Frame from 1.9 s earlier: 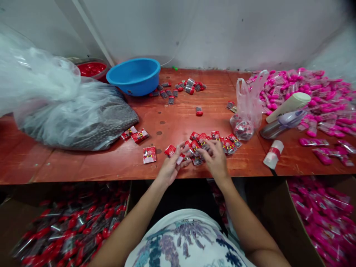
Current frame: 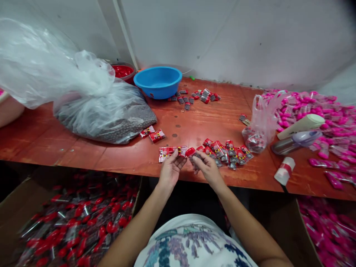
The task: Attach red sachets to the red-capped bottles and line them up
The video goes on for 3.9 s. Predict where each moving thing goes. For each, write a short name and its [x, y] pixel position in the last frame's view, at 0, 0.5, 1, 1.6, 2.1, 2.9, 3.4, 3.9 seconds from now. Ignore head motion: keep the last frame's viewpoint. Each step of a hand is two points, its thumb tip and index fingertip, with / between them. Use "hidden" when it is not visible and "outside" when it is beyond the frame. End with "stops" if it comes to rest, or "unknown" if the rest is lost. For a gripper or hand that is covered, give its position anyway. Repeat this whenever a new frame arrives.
red printed sachet: [179, 151] [184, 154] [184, 155] [185, 154] [189, 155] [206, 160] [200, 151] hidden
small red-capped bottle: [193, 156] [199, 160] [199, 162] [198, 162] [201, 162] [211, 164] [203, 153] hidden
pile of bottles with red sachets attached: [224, 154] [224, 154] [224, 154] [224, 154] [224, 154] [224, 154] [221, 152] [216, 150]
left hand: [178, 151]/[177, 151] [183, 154]/[180, 154] [183, 154]/[180, 154] [193, 159]/[186, 154] [199, 164]/[192, 154] [216, 168]/[210, 160] [213, 155]/[200, 139] [212, 161]/[206, 138]
right hand: [193, 159]/[189, 154] [200, 163]/[195, 156] [199, 164]/[194, 158] [197, 168]/[197, 162] [202, 171]/[201, 158] [211, 172]/[213, 168] [242, 152]/[249, 144] [233, 149]/[237, 141]

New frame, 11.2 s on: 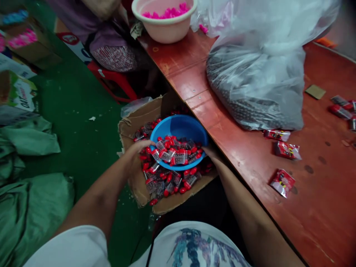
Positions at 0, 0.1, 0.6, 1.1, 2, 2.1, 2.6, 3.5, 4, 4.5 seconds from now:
blue plastic basin: [179, 141] [176, 138] [208, 153] outside outside outside outside outside outside outside
batch of red-capped bottles: [177, 151] [174, 146] [203, 154] [306, 185] outside outside outside outside outside outside

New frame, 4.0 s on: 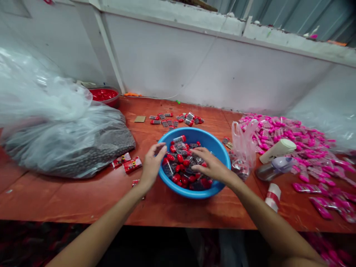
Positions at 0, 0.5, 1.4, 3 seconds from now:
blue plastic basin: [194, 162] [193, 152] [195, 108] outside
batch of red-capped bottles: [189, 165] [192, 154] [182, 129] hidden
left hand: [167, 148]/[168, 145] [169, 152]/[160, 140] [191, 155]/[178, 137] unknown

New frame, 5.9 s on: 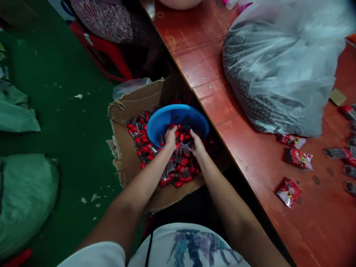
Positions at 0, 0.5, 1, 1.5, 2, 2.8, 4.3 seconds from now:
handful of red-capped bottles: hidden [175, 167] [173, 166] [176, 155] [179, 134] [177, 137] [177, 137]

